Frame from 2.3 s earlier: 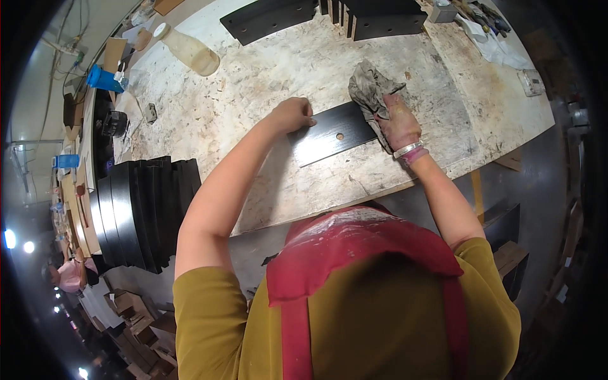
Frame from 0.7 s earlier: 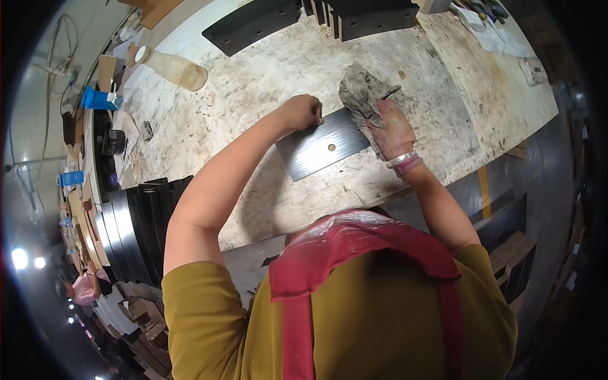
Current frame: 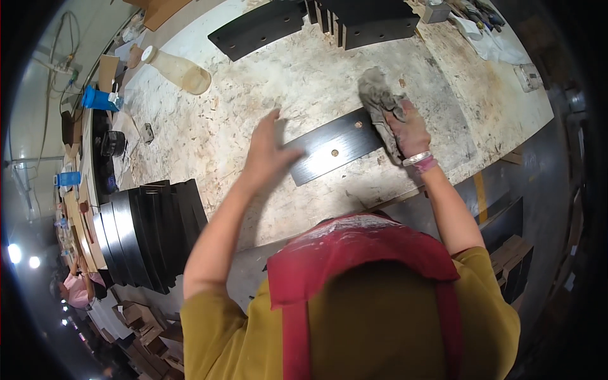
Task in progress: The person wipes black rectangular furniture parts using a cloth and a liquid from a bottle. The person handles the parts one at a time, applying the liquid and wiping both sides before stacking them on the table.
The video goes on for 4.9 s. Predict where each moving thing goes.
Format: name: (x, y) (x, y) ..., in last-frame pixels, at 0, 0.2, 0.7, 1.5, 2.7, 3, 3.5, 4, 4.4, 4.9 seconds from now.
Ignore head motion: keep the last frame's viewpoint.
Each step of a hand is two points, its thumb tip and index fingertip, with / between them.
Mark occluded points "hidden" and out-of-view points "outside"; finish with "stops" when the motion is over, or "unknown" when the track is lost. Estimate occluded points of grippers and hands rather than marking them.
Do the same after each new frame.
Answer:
black rectangular panel with three holes: (333, 147) (337, 143) (330, 149) (331, 147) (331, 147) (331, 147) (324, 144) (325, 141) (316, 149) (317, 146)
stained gray cloth: (378, 97) (292, 135) (356, 81) (402, 112) (347, 112) (404, 102) (303, 120) (347, 81) (315, 95) (293, 119)
translucent bottle with white cap: (181, 71) (181, 71) (181, 71) (181, 71) (273, 100) (192, 95) (196, 83) stops
left hand: (305, 150)/(289, 116) (309, 186)/(289, 149) (315, 182)/(287, 142) (182, 76)/(155, 91) (255, 107)/(253, 77) (181, 102)/(176, 91) (307, 190)/(283, 148) (312, 181)/(281, 143) (315, 180)/(279, 143) (315, 181)/(275, 142)
right hand: (376, 117)/(383, 102) (312, 145)/(310, 140) (357, 106)/(354, 97) (423, 106)/(402, 97) (360, 107)/(343, 99) (416, 90)/(394, 71) (327, 132)/(322, 121) (345, 101)/(340, 93) (314, 124)/(312, 118) (309, 133)/(301, 125)

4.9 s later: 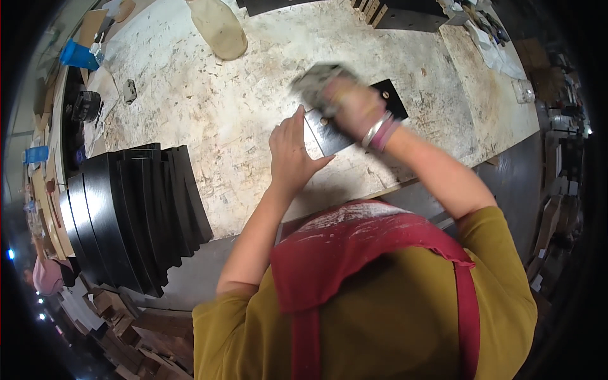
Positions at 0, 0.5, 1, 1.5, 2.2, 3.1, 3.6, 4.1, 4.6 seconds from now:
black rectangular panel with three holes: (355, 118) (361, 120) (363, 115) (358, 120) (350, 122) (352, 127) (341, 135) (348, 117) (343, 133)
stained gray cloth: (321, 85) (345, 108) (312, 106) (390, 60) (373, 103) (391, 60) (345, 88) (300, 151) (351, 61)
left hand: (330, 157)/(297, 107) (325, 156)/(303, 113) (323, 160)/(298, 114) (320, 161)/(296, 110) (320, 161)/(301, 112) (298, 139)/(339, 159) (296, 146)/(333, 165) (290, 147)/(327, 157) (299, 141)/(333, 158)
right hand: (337, 104)/(329, 94) (355, 140)/(348, 135) (333, 112)/(328, 108) (381, 77)/(379, 77) (392, 121)/(387, 115) (380, 82)/(375, 72) (358, 121)/(347, 110) (319, 153)/(316, 150) (336, 87)/(331, 81)

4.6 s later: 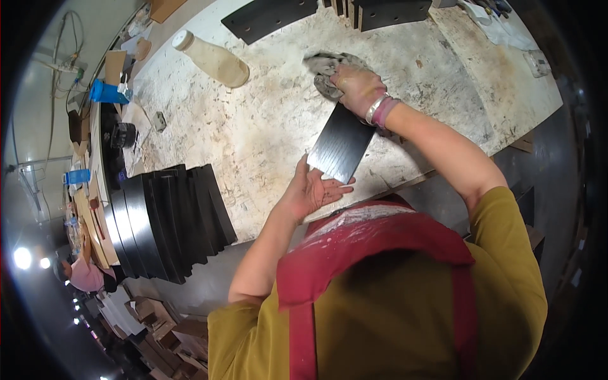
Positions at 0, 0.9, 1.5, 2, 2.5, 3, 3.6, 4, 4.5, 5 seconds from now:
black rectangular panel with three holes: (344, 139) (329, 127) (114, 238) (110, 233) stops
stained gray cloth: (331, 72) (405, 68) (410, 67) (418, 70) (407, 80) (405, 76) (408, 77) (415, 76) (422, 98) (343, 128)
bunch of black panels with holes: (270, 15) (270, 15) (270, 15) (270, 15) (270, 15) (274, 12) (356, 32) stops
black rectangular panel with three holes: hidden hidden hidden hidden hidden hidden hidden (356, 45) (380, 113) (384, 142)
left hand: (301, 153)/(338, 164) (345, 148)/(318, 118) (122, 238)/(103, 238) (168, 170)/(173, 160) (280, 39)/(254, 21) (268, 31)/(260, 8) (351, 54)/(348, 17) (321, 57)/(305, 47) (349, 114)/(347, 113) (349, 152)/(348, 140)
right hand: (321, 100)/(317, 94) (410, 80)/(414, 66) (416, 82)/(421, 66) (421, 86)/(427, 69) (412, 101)/(420, 82) (412, 100)/(417, 86) (408, 98)/(419, 83) (417, 91)/(422, 80) (416, 106)/(411, 86) (371, 131)/(366, 119)

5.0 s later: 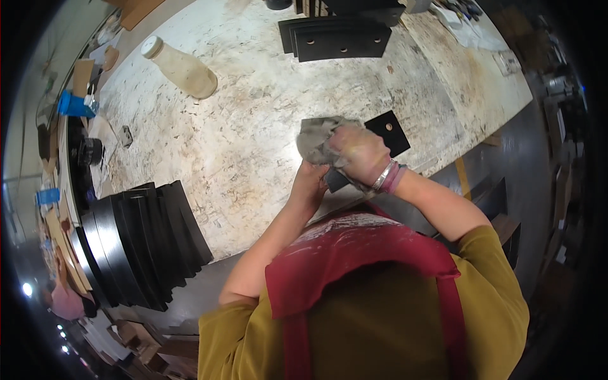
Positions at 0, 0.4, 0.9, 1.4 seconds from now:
stained gray cloth: (321, 138) (342, 125) (412, 100) (430, 119)
black rectangular panel with three holes: (363, 150) (357, 148) (359, 143) (347, 126)
left hand: (328, 162)/(326, 150) (324, 162)/(323, 146) (326, 156)/(325, 150) (305, 159)/(309, 139)
right hand: (351, 140)/(346, 127) (359, 137)/(357, 128) (399, 123)/(398, 114) (431, 116)/(437, 106)

